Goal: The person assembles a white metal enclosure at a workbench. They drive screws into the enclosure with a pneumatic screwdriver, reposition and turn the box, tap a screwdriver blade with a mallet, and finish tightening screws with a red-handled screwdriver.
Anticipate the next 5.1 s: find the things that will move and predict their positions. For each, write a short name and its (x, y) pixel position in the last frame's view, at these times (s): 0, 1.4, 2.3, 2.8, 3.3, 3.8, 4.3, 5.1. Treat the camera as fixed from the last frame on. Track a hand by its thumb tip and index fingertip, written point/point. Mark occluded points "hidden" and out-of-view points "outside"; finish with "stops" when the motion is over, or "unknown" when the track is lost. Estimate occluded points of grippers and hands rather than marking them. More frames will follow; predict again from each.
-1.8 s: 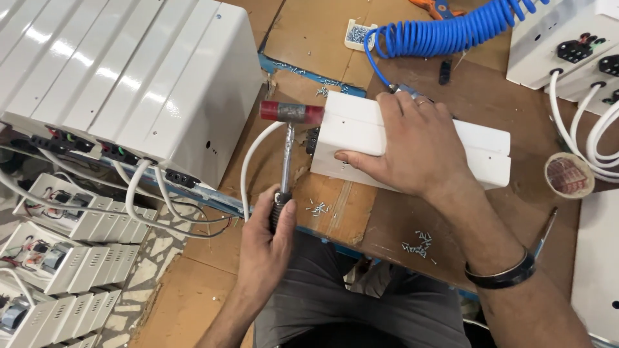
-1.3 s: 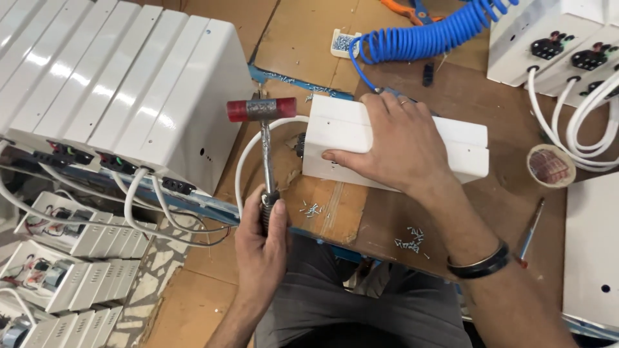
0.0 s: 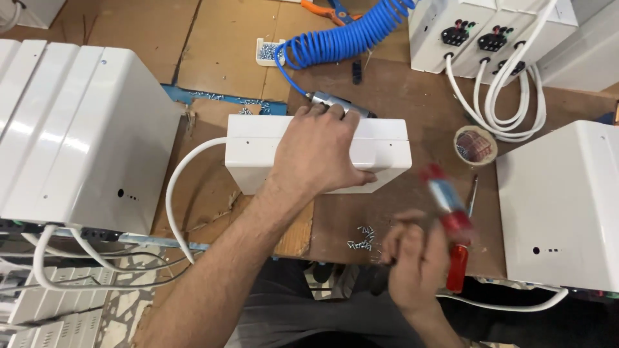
red-headed mallet: (426, 232) (334, 225) (432, 231) stops
pneumatic screwdriver with blue coiled hose: (342, 105) (342, 105) (342, 105) (415, 101) (502, 171) (483, 173) (488, 161) (509, 48)
small screw: hidden hidden hidden hidden hidden (325, 233) (347, 222) (406, 142)
left hand: (368, 180)/(346, 121) (266, 174)/(243, 109) (263, 185)/(253, 121) (235, 240)/(234, 224) (240, 235)/(238, 233) (317, 243)/(316, 236) (338, 231)/(333, 214) (395, 141)/(402, 90)
right hand: (419, 231)/(404, 218) (331, 247)/(331, 241) (373, 126)/(375, 93) (401, 104)/(404, 110) (514, 184)/(484, 159) (473, 167)/(463, 141) (459, 152)/(459, 123) (461, 44)/(469, 15)

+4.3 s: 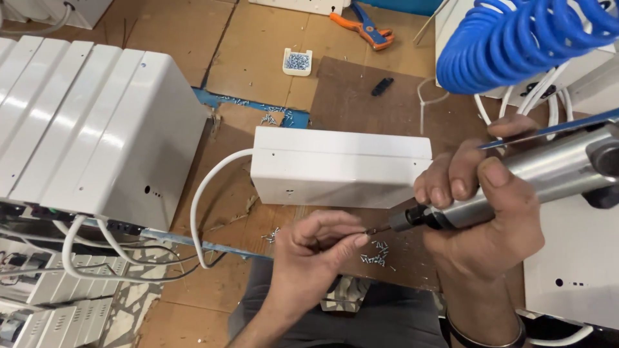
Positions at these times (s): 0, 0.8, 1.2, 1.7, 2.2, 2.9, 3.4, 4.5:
pneumatic screwdriver with blue coiled hose: (517, 184) (560, 67) (548, 72) (551, 96) (552, 119) (502, 126) (427, 149) (447, 167)
small screw: (369, 232) (433, 158) hidden hidden hidden hidden hidden hidden
left hand: (360, 240)/(356, 223) (422, 156)/(433, 107) (448, 192)/(415, 135) (456, 190)/(412, 163) (442, 189)/(413, 156) (431, 161)/(418, 157) (435, 162)/(419, 145) (339, 232)/(333, 226)
right hand: (494, 174)/(494, 145) (500, 68)/(511, 40) (481, 82)/(492, 50) (474, 104)/(488, 69) (474, 116)/(489, 92) (469, 141)/(487, 126) (416, 161)/(429, 139) (436, 254)/(441, 247)

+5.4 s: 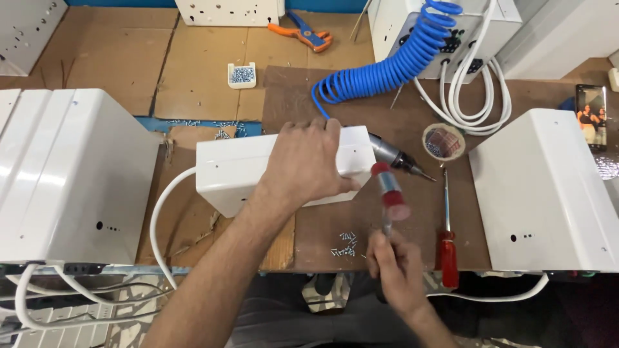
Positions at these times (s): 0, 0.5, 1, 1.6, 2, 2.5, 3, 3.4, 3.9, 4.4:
red-headed mallet: (388, 230) (400, 238) (382, 223) (251, 251) (273, 242) (380, 238) (389, 233) (415, 271) (385, 232) (355, 260)
left hand: (354, 188)/(326, 141) (348, 187)/(327, 142) (360, 185)/(327, 140) (146, 153)/(184, 142) (149, 151)/(183, 149) (345, 189)/(307, 124) (348, 180)/(319, 134) (354, 181)/(320, 132) (351, 180)/(321, 139) (303, 197)/(265, 152)
right hand: (378, 236)/(375, 257) (396, 242)/(373, 258) (383, 227)/(364, 257) (256, 268)/(256, 281) (272, 248)/(270, 276) (382, 247)/(364, 272) (386, 239)/(372, 270) (392, 251)/(373, 271) (382, 241)/(366, 269) (355, 268)/(346, 277)

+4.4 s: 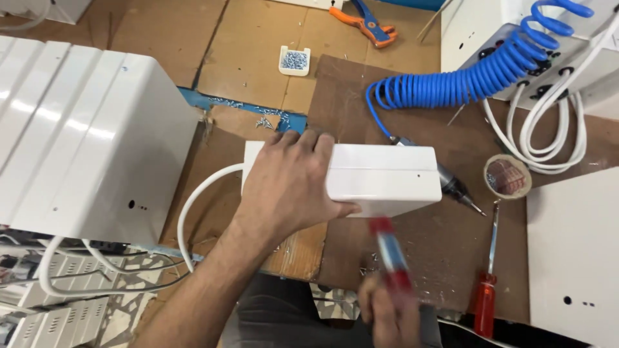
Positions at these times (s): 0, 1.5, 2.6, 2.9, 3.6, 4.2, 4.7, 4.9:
white metal enclosure with cable: (340, 179) (341, 173) (332, 169) (333, 169) (339, 176) (335, 172) (336, 173) (340, 171)
red-headed mallet: (389, 285) (445, 232) (185, 130) (187, 116) (409, 68) (446, 243) (437, 239) (438, 239)
left hand: (352, 211)/(321, 155) (403, 201)/(371, 146) (383, 203)/(333, 147) (383, 204)/(336, 144) (383, 206)/(339, 154) (417, 201)/(376, 142) (414, 203)/(382, 145) (417, 196)/(384, 145)
right hand: (388, 295)/(373, 298) (424, 245)/(416, 247) (237, 118)/(234, 116) (249, 116)/(251, 108) (421, 100)/(412, 62) (439, 245)/(447, 226) (428, 235)/(432, 212) (425, 234)/(432, 215)

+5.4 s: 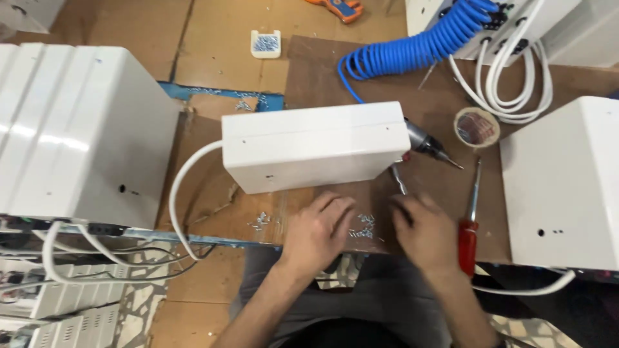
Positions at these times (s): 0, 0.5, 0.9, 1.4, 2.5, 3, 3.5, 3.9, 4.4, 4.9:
red-headed mallet: (404, 196) (413, 213) stops
red-handled screwdriver: (470, 222) (470, 222) (478, 195) (479, 244) (522, 257) (552, 137) (503, 105) (491, 76) (453, 84) (460, 116)
small screw: hidden hidden hidden hidden (400, 192) (401, 125) (395, 125) hidden hidden hidden
left hand: (351, 214)/(352, 202) (350, 225)/(353, 217) (358, 229)/(355, 224) (374, 197)/(381, 191) (391, 194)/(395, 184) (402, 133)/(397, 73) (396, 132)/(386, 76) (411, 169)/(369, 117) (411, 153)/(366, 115) (411, 155)/(364, 118)
right hand: (399, 210)/(400, 195) (407, 192)/(418, 176) (445, 213)/(462, 195) (501, 267)/(500, 239) (543, 282)/(544, 251) (565, 151)/(565, 126) (511, 111)/(493, 93) (432, 85)/(437, 47) outside/(574, 17) unknown

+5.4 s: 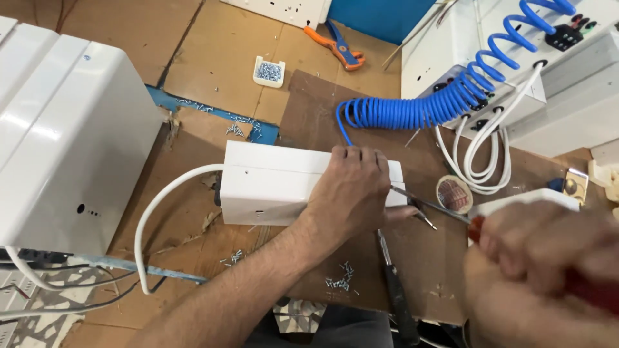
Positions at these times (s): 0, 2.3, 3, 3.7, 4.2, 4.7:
red-handled screwdriver: (472, 225) (481, 207) hidden hidden (474, 187) (493, 169)
right hand: (605, 306)/(567, 282) (530, 211)/(555, 223) unknown

